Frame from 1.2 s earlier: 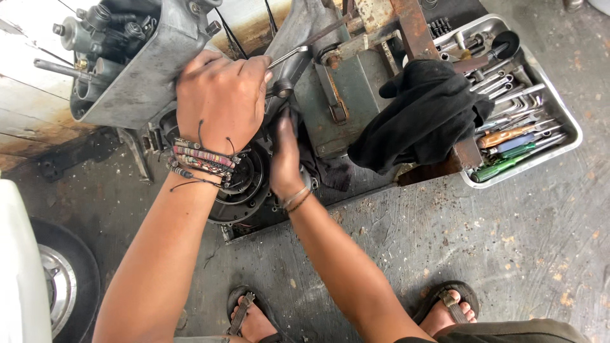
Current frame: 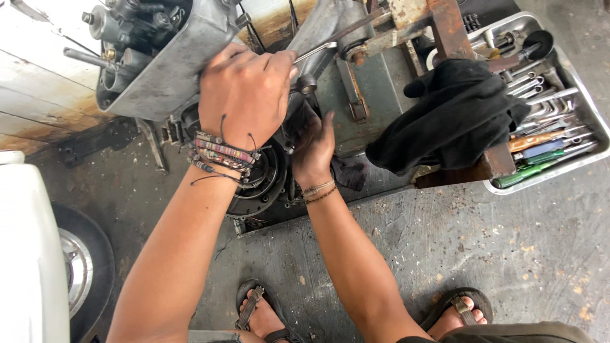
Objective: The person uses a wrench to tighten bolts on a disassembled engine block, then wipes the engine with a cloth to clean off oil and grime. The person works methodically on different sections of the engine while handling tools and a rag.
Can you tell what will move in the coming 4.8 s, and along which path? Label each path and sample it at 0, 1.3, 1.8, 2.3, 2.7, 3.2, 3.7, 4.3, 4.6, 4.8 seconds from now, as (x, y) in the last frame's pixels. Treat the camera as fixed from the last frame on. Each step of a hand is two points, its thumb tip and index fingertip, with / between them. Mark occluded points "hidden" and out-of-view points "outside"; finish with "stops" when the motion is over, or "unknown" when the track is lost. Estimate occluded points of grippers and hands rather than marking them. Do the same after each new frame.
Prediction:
right hand: (332, 114)/(296, 100) (317, 117)/(292, 102) (323, 126)/(297, 107) (317, 141)/(311, 113) (317, 132)/(311, 106) (306, 139)/(296, 119) (321, 112)/(292, 96) (326, 105)/(293, 94) (322, 109)/(293, 94) (323, 131)/(301, 112)

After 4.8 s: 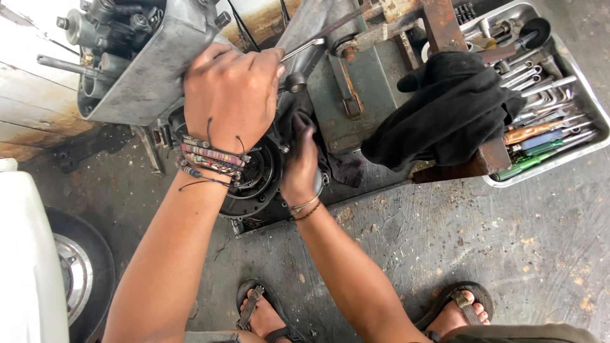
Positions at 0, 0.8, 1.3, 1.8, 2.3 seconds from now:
dark oily rag: (294, 118) (295, 123) (295, 115) (300, 109) (313, 86)
right hand: (314, 128)/(292, 109) (303, 136)/(288, 111) (291, 145)/(292, 111) (306, 125)/(304, 96) (330, 92)/(325, 67)

